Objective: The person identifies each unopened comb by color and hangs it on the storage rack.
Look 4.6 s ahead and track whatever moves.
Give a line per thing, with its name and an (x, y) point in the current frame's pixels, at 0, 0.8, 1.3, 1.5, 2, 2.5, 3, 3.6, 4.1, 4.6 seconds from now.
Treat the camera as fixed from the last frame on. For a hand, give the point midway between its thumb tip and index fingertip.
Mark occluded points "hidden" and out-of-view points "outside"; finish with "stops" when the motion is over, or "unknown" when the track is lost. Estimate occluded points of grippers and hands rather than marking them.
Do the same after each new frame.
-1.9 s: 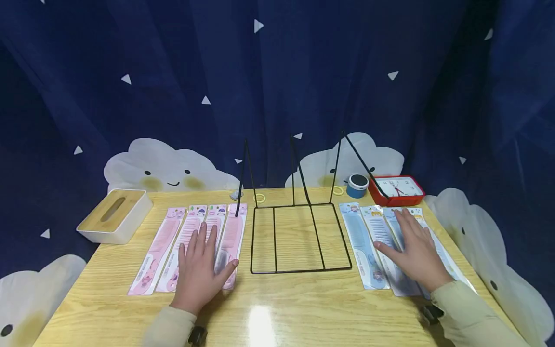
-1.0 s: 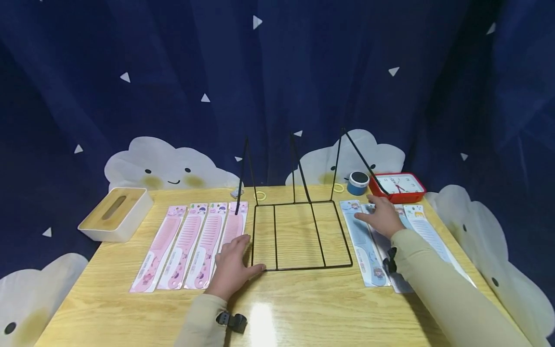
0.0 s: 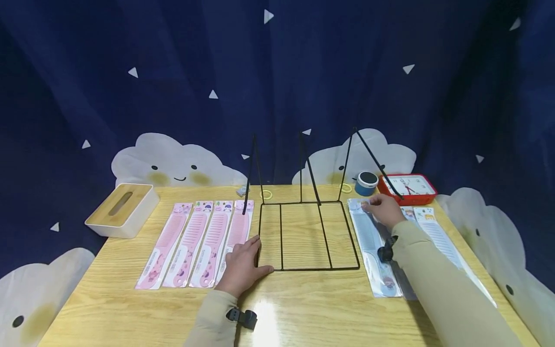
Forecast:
packaged blue fine-tooth comb: (372, 245) (358, 249) (329, 257) (322, 258) (317, 239) (309, 211) (303, 190) (300, 173) stops
right hand: (368, 206) (356, 201) (336, 217) (332, 216) (327, 200) (319, 175) (314, 154) (317, 144) (345, 163) (370, 187)

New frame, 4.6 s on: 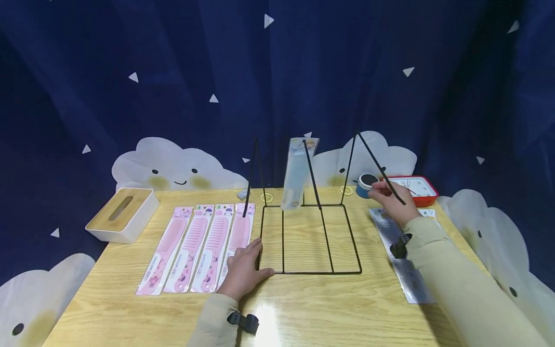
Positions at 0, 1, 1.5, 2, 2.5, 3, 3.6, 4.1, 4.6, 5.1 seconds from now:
packaged pale blue wide-tooth comb: (395, 254) (399, 256) (398, 256) (371, 261) (345, 265) (326, 265) (317, 240) (309, 219) (305, 198) (304, 189)
right hand: (371, 189) (385, 213) (381, 202) (366, 205) (346, 211) (329, 212) (323, 199) (319, 181) (313, 162) (312, 155)

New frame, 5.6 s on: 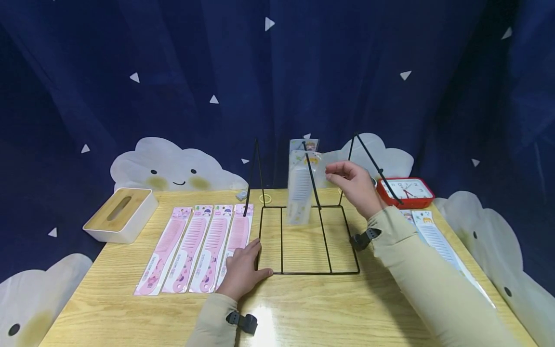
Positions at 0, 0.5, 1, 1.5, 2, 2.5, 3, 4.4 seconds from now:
packaged blue fine-tooth comb: (410, 219) (410, 219) (410, 219) (412, 253) (407, 257) (381, 264) (357, 274) (311, 216)
right hand: (328, 171) (369, 184) (395, 198) (386, 220) (379, 223) (359, 211) (341, 219) (319, 183)

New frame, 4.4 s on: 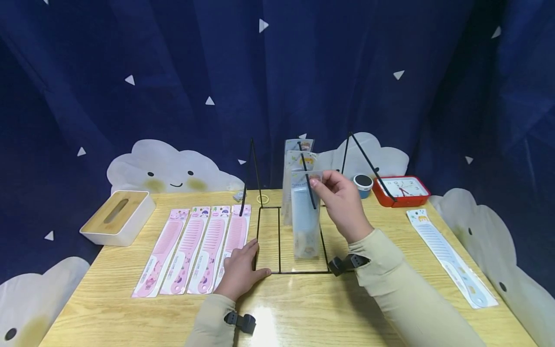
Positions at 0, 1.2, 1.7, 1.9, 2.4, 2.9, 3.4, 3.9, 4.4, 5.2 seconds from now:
packaged blue fine-tooth comb: (306, 215) (300, 200) stops
packaged pale blue wide-tooth comb: (448, 255) (448, 255) (435, 246) (431, 244) (424, 239) (427, 262) (407, 257) (372, 258) (339, 261) (316, 252)
right hand: (315, 183) (348, 185) (388, 195) (402, 200) (421, 214) (417, 219) (395, 203) (374, 204) (345, 213) (323, 203)

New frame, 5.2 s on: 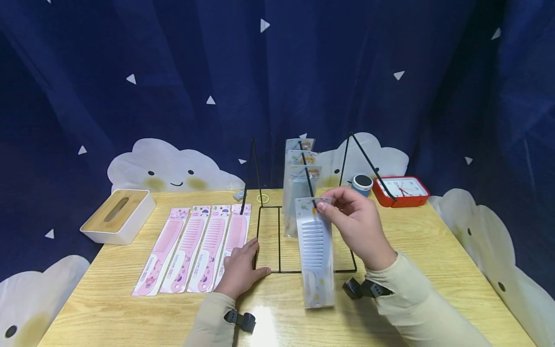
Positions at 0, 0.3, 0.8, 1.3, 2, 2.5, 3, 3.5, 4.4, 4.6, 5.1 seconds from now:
packaged pale blue wide-tooth comb: (316, 252) (312, 239) (307, 223) stops
packaged pink fine-tooth comb: (235, 242) (235, 242) (235, 242) (235, 242) (235, 242) (235, 242) (235, 242) (240, 242) (246, 261) (249, 261) (252, 261)
left hand: (266, 256) (266, 256) (266, 256) (266, 256) (267, 256) (258, 243) (240, 207) (244, 211) (243, 215) (242, 214) (240, 223)
right hand: (323, 203) (320, 195) (321, 188) (333, 208) (343, 239) (343, 252) stops

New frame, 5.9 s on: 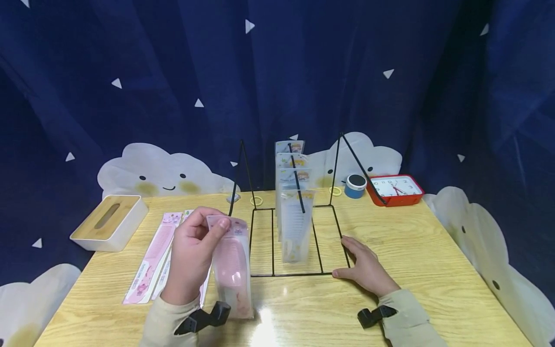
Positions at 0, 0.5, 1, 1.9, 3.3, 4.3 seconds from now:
packaged pink fine-tooth comb: (232, 267) (237, 261) hidden (244, 270) (257, 203) (251, 181)
left hand: (230, 220) (229, 216) (233, 216) (232, 217) (241, 158) (232, 151)

